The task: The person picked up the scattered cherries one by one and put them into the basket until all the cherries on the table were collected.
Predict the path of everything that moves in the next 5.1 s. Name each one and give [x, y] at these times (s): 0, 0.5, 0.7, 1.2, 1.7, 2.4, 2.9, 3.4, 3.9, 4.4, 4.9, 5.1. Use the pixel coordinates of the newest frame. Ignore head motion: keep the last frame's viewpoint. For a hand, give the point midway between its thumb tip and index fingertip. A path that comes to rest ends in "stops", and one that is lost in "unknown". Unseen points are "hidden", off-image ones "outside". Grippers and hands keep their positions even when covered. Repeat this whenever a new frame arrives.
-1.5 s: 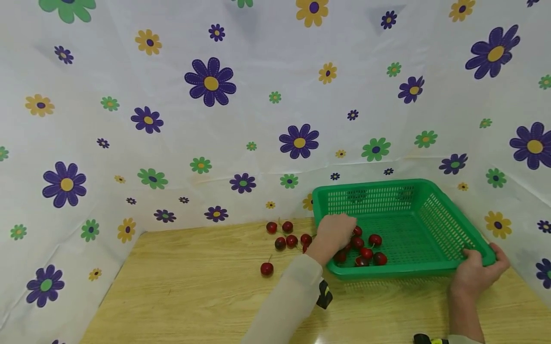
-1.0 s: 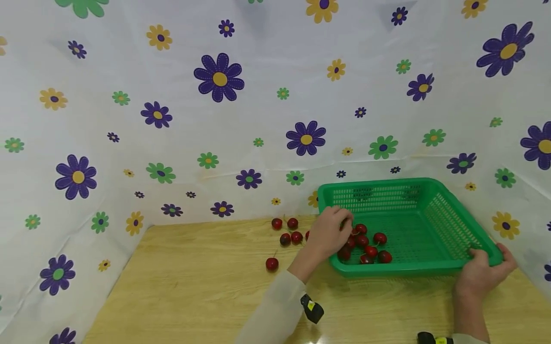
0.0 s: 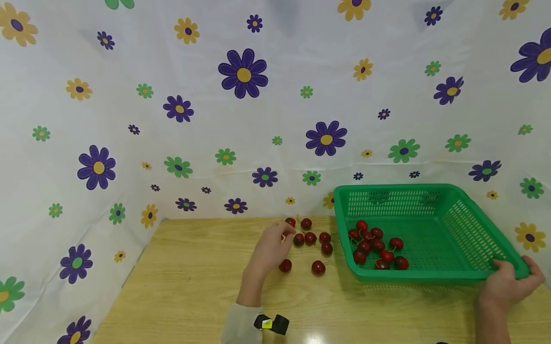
red cherry: [285, 266] [290, 264] [292, 264] [296, 262] [300, 261] [290, 264] [295, 270] [305, 254] [315, 251] [326, 242] [367, 224] [397, 226]
left hand: [284, 230] [286, 248] [285, 248] [283, 244] [283, 246] [284, 247] [282, 247] [284, 246] [293, 245] [304, 237] [343, 220] [369, 220]

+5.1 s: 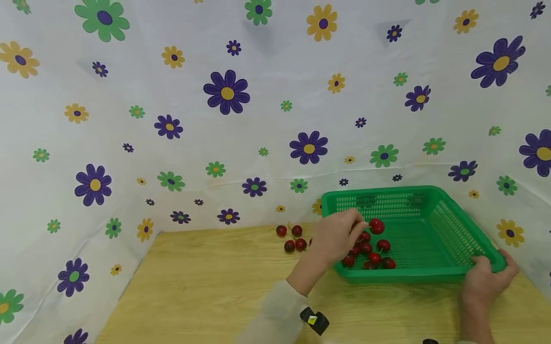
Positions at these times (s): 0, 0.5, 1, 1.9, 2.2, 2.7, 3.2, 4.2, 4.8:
red cherry: [376, 226] [399, 258] [398, 268] stops
left hand: [350, 222] [379, 245] [366, 260] [362, 233] [327, 230] [301, 230] [287, 228] [275, 227] [274, 228]

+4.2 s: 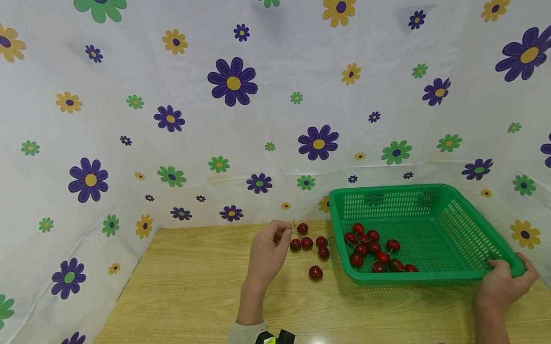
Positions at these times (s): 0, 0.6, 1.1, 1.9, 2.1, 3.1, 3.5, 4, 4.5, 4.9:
red cherry: [307, 244] [307, 244] [307, 244] [307, 244] [307, 244] [307, 244] [304, 242] [302, 236] [308, 211] [344, 208]
left hand: [282, 227] [282, 227] [281, 228] [289, 237] [296, 239] [303, 252] [298, 253] [294, 242] [291, 221] [318, 216]

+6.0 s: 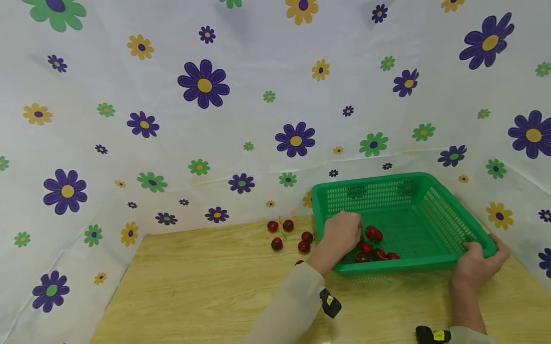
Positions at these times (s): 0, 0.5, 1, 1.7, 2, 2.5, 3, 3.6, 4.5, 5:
left hand: [340, 226] [343, 226] [350, 232] [353, 213] [334, 209] [288, 224] [257, 222] [249, 222] stops

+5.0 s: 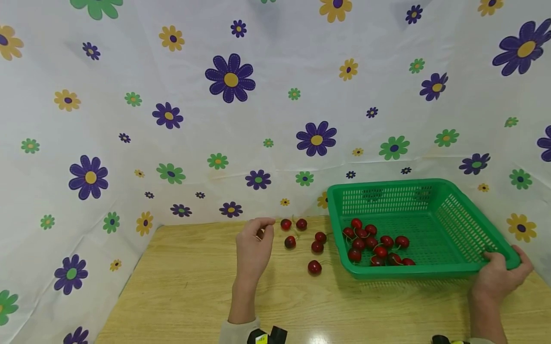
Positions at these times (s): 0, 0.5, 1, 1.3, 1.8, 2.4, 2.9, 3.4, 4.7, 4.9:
left hand: [265, 221] [267, 222] [271, 224] [279, 226] [291, 232] [292, 233] [304, 242] [317, 263] stops

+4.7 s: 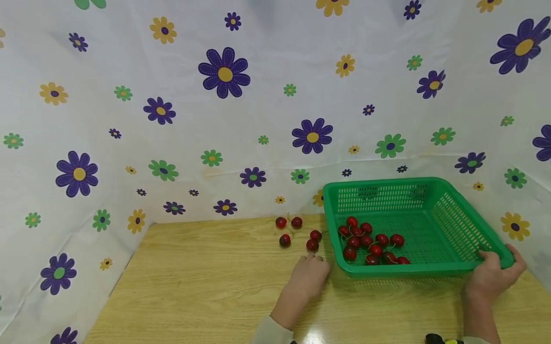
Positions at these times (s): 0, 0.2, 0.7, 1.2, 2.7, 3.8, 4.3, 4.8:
red cherry: hidden hidden [308, 275] [308, 255] [350, 213] [352, 223] stops
left hand: [311, 269] [311, 265] [300, 256] [299, 245] [334, 210] [332, 218] [336, 203] [338, 207]

